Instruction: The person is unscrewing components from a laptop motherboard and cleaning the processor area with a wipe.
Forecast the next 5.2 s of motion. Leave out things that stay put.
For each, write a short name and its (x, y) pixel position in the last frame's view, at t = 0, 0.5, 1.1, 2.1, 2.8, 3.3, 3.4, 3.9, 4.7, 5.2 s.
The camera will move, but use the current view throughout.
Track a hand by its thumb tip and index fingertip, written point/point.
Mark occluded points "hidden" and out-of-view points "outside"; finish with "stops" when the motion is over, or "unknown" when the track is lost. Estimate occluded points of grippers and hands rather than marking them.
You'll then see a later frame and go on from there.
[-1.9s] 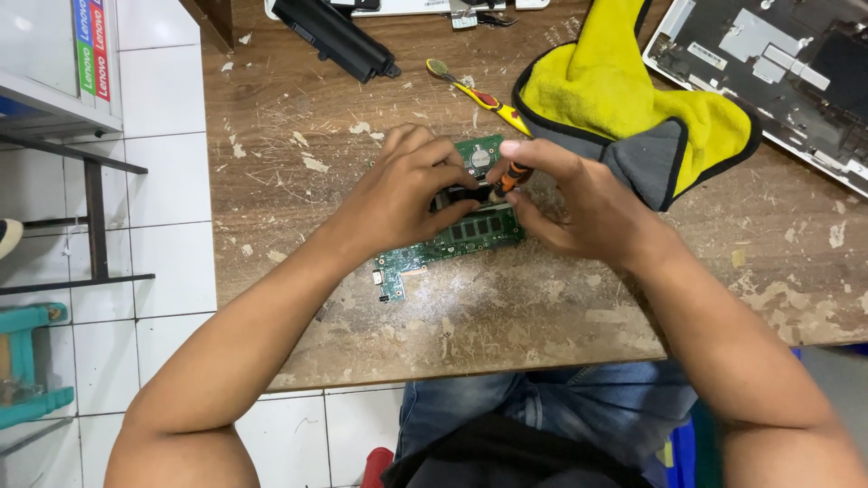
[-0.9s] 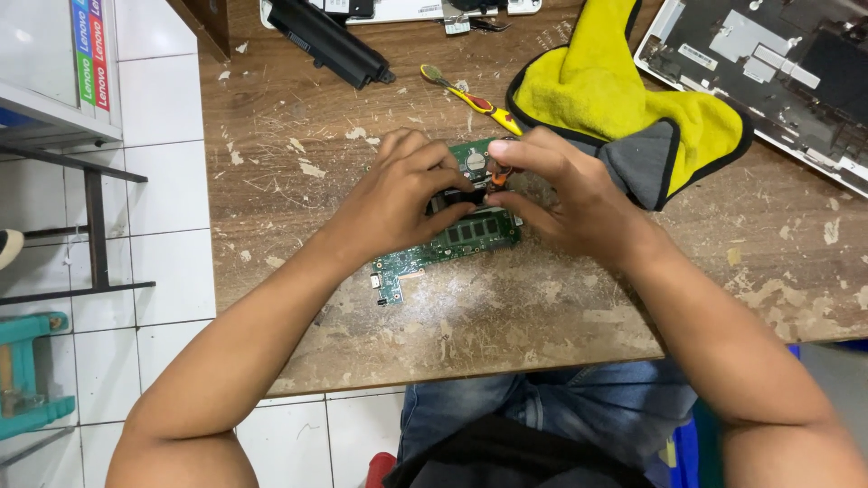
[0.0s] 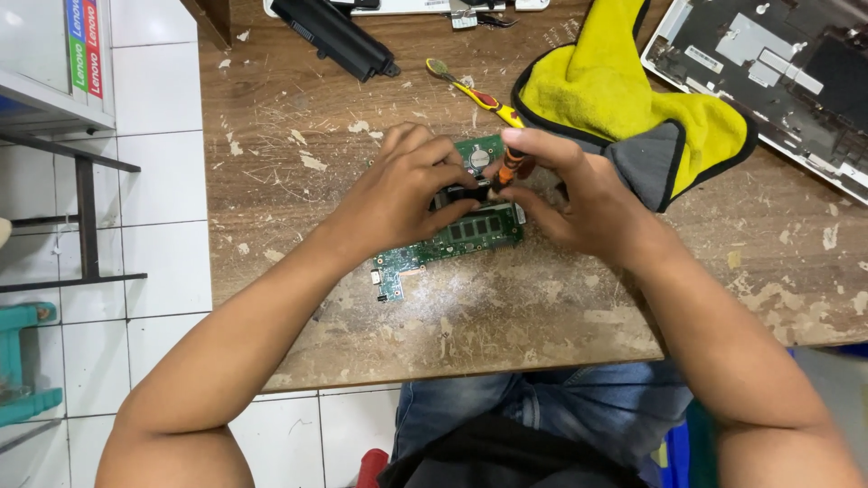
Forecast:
left hand: (467, 207)/(466, 191) (467, 210)/(467, 192) (470, 208)/(471, 185) (478, 215)/(478, 182) (478, 213)/(480, 180) (476, 215)/(480, 181) (476, 216)/(476, 183) (477, 216)/(481, 181) (475, 213)/(478, 184) (475, 210)/(462, 200)
right hand: (500, 193)/(506, 123) (504, 195)/(512, 118) (494, 198)/(506, 118) (510, 191)/(518, 118) (510, 196)/(514, 132) (498, 215)/(512, 140) (497, 201)/(512, 138) (507, 203)/(508, 144) (507, 196)/(510, 141) (513, 196)/(513, 136)

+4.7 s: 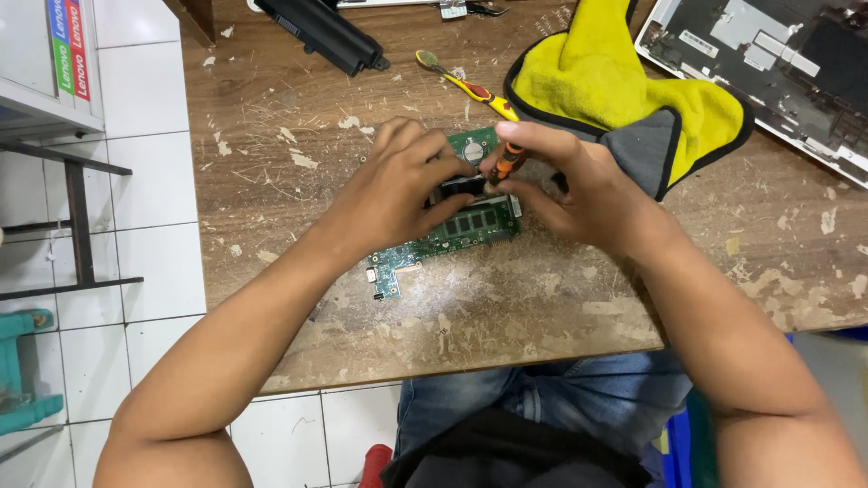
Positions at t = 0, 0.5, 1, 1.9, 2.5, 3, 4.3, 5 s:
orange and black screwdriver: (505, 164) (508, 163) (510, 158) (508, 160) (509, 162) (506, 164) (505, 164) (545, 115)
left hand: (470, 207)/(472, 177) (469, 204)/(456, 194) (472, 204)/(459, 194) (472, 206)/(466, 184) (475, 209)/(460, 187) (474, 210)/(470, 182) stops
right hand: (502, 189)/(503, 133) (508, 188)/(506, 128) (496, 193)/(512, 115) (493, 192)/(509, 127) (506, 187)/(511, 119) (502, 193)/(505, 129) (491, 195)/(506, 133) (524, 149)/(581, 44)

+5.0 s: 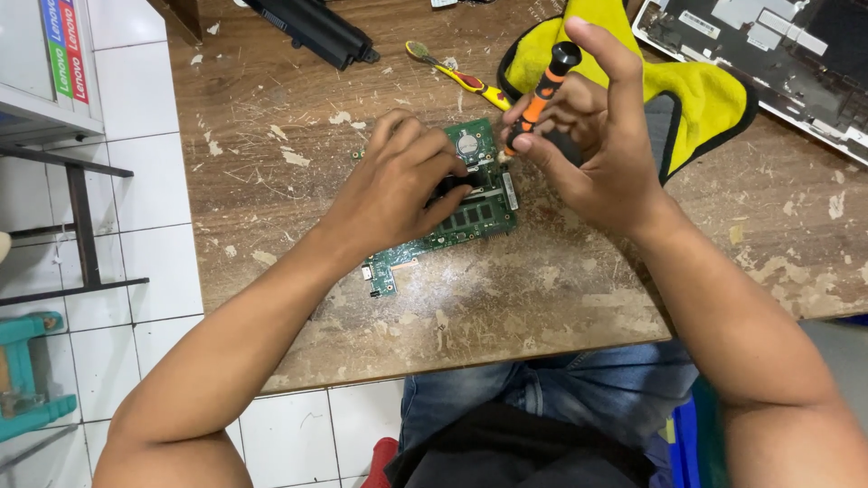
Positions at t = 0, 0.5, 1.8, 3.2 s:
flat metal heatsink plate: (464, 180) (464, 180) (451, 185) (454, 156)
left hand: (469, 194)/(461, 179) (449, 170)/(453, 157) (436, 207)/(429, 186) (429, 179)/(434, 168)
right hand: (517, 140)/(573, 29) (516, 136)/(572, 30) (508, 141)/(555, 37) (527, 116)/(573, 22)

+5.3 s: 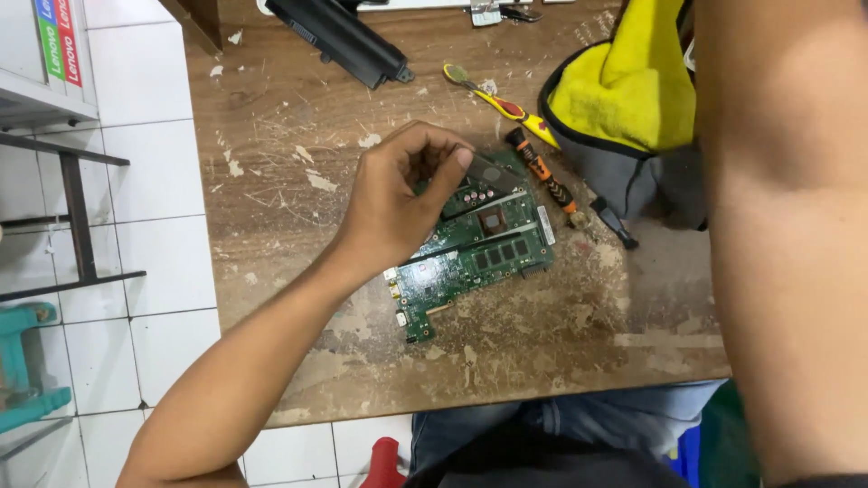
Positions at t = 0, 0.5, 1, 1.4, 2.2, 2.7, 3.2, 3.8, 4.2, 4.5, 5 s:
flat metal heatsink plate: (486, 172) (480, 175) (491, 190) (509, 200) (493, 199) (496, 199) (498, 182) (519, 189) (524, 198) (521, 193) (518, 190)
crumpled white wipe: hidden hidden hidden (578, 169) (508, 217) (517, 217) (580, 192) (573, 183) (561, 179) (546, 187) (538, 193)
left hand: (467, 157)/(471, 155) (460, 158)/(465, 157) (474, 170)/(470, 176) (494, 175)/(494, 175) (497, 191)/(500, 171) (491, 183)/(499, 164) (478, 167)/(482, 146) (498, 200)/(480, 200) (525, 229)/(529, 183) (523, 221)/(527, 181) (518, 217)/(525, 178)

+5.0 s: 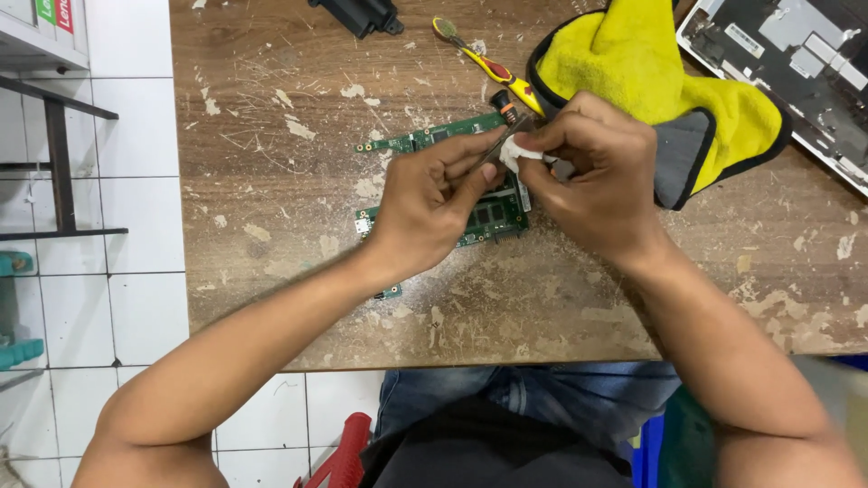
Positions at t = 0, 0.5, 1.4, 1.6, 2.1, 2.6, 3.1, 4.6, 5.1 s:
flat metal heatsink plate: (496, 148) (498, 157) (484, 131) (472, 124) (462, 119) (431, 125) (404, 129) hidden hidden
crumpled white wipe: (517, 153) (526, 143) (580, 112) (560, 123) (545, 132) (528, 145) (497, 164) (465, 183) (464, 187)
left hand: (494, 176)/(504, 136) (496, 180)/(508, 137) (472, 164)/(477, 106) (463, 157)/(468, 101) (459, 146)/(462, 112) (445, 127)/(445, 122) (397, 127)/(408, 129) (454, 244)/(456, 135) (454, 235)/(455, 132)
right hand: (520, 143)/(528, 148) (520, 139)/(530, 138) (584, 104)/(595, 95) (565, 120)/(566, 107) (543, 131)/(544, 115) (527, 166)/(524, 133) (501, 177)/(494, 152) (485, 186)/(467, 176) (501, 191)/(467, 181)

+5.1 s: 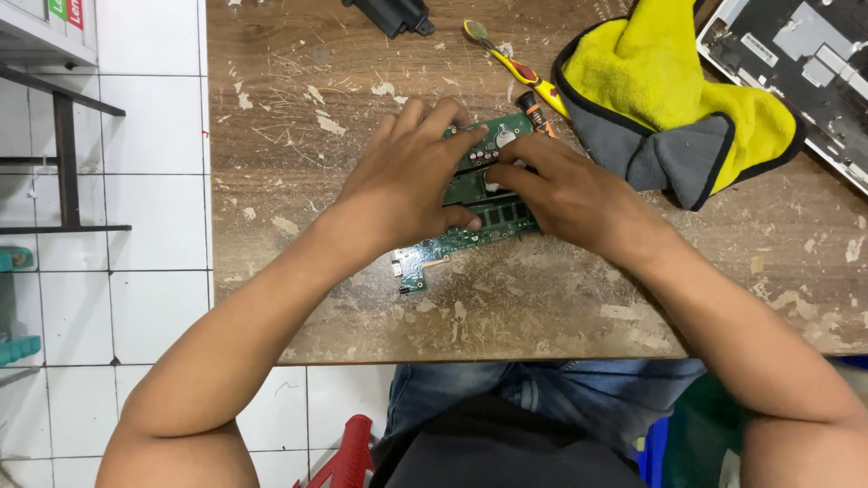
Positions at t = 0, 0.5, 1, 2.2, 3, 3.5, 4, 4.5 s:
crumpled white wipe: (491, 183) (491, 178) (516, 167) (531, 156) (495, 185) (501, 181) (506, 170) (493, 176)
right hand: (527, 188)/(494, 177) (536, 191)/(491, 181) (532, 166)/(514, 159) (533, 159)/(526, 144) (499, 180)/(490, 174) (503, 180)/(494, 175) (508, 165)/(504, 158) (500, 169)/(489, 166)

